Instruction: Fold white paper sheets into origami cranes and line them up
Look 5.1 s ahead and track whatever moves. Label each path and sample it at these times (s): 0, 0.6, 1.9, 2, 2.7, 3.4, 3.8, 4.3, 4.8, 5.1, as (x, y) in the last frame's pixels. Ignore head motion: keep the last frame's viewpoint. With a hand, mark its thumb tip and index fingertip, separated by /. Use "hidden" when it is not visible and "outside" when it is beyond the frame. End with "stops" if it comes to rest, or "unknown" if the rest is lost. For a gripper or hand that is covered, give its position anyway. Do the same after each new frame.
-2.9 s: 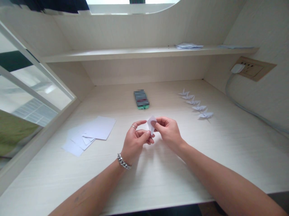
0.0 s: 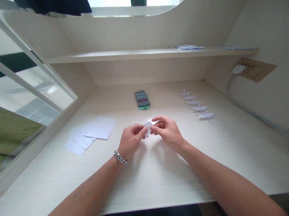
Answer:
right hand: (149, 127)/(152, 121) (151, 124)/(153, 125) (148, 130)/(150, 131) (149, 127)/(150, 132) (150, 124)/(149, 127) (152, 125)/(148, 122) (151, 126)/(148, 124) (149, 127)/(147, 125) (148, 129)/(148, 130) (144, 136)/(145, 130)

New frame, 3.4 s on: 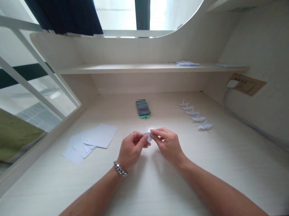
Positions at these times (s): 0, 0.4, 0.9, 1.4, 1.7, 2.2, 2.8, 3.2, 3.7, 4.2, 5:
partly folded white origami paper: (149, 136) (148, 136) (148, 136) (148, 137) (147, 135) (147, 139) (151, 145) (150, 143) (150, 142) (150, 142) (149, 145)
left hand: (149, 136)/(146, 140) (150, 139)/(146, 139) (151, 140)/(145, 140) (150, 139)/(147, 140) (147, 139)/(145, 139) (149, 139)/(146, 139) (151, 141)/(150, 141) (150, 139)/(148, 139) (150, 139)/(148, 137) (149, 140)/(148, 130) (150, 142)/(148, 132)
right hand: (153, 135)/(149, 132) (152, 136)/(150, 134) (151, 137)/(149, 135) (149, 139)/(149, 140) (145, 146)/(146, 140) (148, 139)/(148, 138) (149, 137)/(149, 136) (148, 138)/(150, 136) (149, 137)/(149, 136) (149, 137)/(151, 134) (149, 139)/(152, 133)

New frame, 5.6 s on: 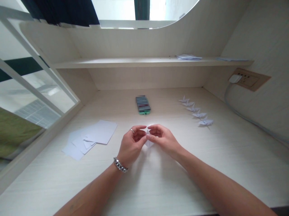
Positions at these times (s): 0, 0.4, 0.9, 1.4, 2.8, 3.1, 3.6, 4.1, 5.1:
left hand: (149, 136)/(146, 128) (148, 133)/(146, 137) (146, 131)/(144, 136) (148, 133)/(144, 139) (145, 132)/(146, 130) (145, 132)/(145, 129) (145, 131)/(145, 131) (143, 131)/(144, 130) (148, 133)/(146, 130)
right hand: (147, 136)/(148, 130) (146, 139)/(149, 142) (143, 140)/(148, 145) (145, 140)/(147, 145) (148, 135)/(146, 131) (148, 136)/(146, 131) (149, 135)/(150, 134) (147, 139)/(147, 132) (145, 137)/(152, 135)

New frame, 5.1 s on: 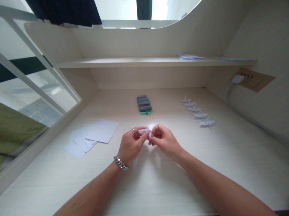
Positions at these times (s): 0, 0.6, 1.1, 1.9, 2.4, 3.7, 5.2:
left hand: (149, 133)/(147, 129) (147, 131)/(147, 132) (150, 134)/(147, 133) (152, 140)/(150, 133) (152, 138)/(148, 134) (148, 132)/(146, 136) (140, 124)/(139, 131)
right hand: (146, 137)/(153, 135) (147, 137)/(154, 135) (147, 135)/(151, 138) (150, 130)/(152, 135) (149, 131)/(150, 136) (146, 140)/(151, 143) (151, 130)/(150, 131)

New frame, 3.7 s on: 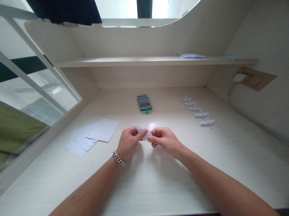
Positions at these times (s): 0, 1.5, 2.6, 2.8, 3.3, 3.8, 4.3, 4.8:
partly folded white origami paper: (145, 134) (144, 130) (150, 132) (149, 133) (150, 130) (153, 129) (155, 128) (152, 134)
left hand: (148, 131)/(146, 135) (140, 123)/(139, 130) (146, 131)/(147, 128) (148, 133)/(145, 130) (151, 133)/(145, 131) (153, 133)/(147, 133) (147, 134)/(146, 136) (150, 133)/(149, 138)
right hand: (146, 139)/(151, 142) (152, 129)/(150, 130) (153, 132)/(151, 128) (151, 132)/(151, 127) (149, 131)/(148, 136) (151, 128)/(150, 133) (154, 126)/(154, 130) (151, 131)/(153, 125)

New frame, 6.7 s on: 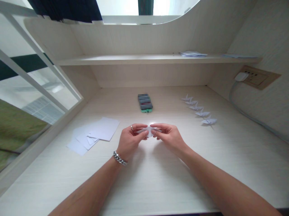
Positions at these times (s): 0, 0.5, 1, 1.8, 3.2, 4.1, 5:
partly folded white origami paper: (149, 131) (149, 131) (151, 135) (151, 136) (151, 137) (149, 136) (151, 138)
left hand: (150, 132)/(148, 127) (150, 132)/(148, 126) (152, 133)/(149, 132) (151, 136)/(149, 133) (152, 135)/(150, 132) stops
right hand: (151, 131)/(150, 126) (151, 132)/(150, 127) (151, 133)/(150, 132) (151, 134)/(150, 132) (151, 134)/(150, 133) (152, 133)/(152, 132) (151, 135)/(150, 129)

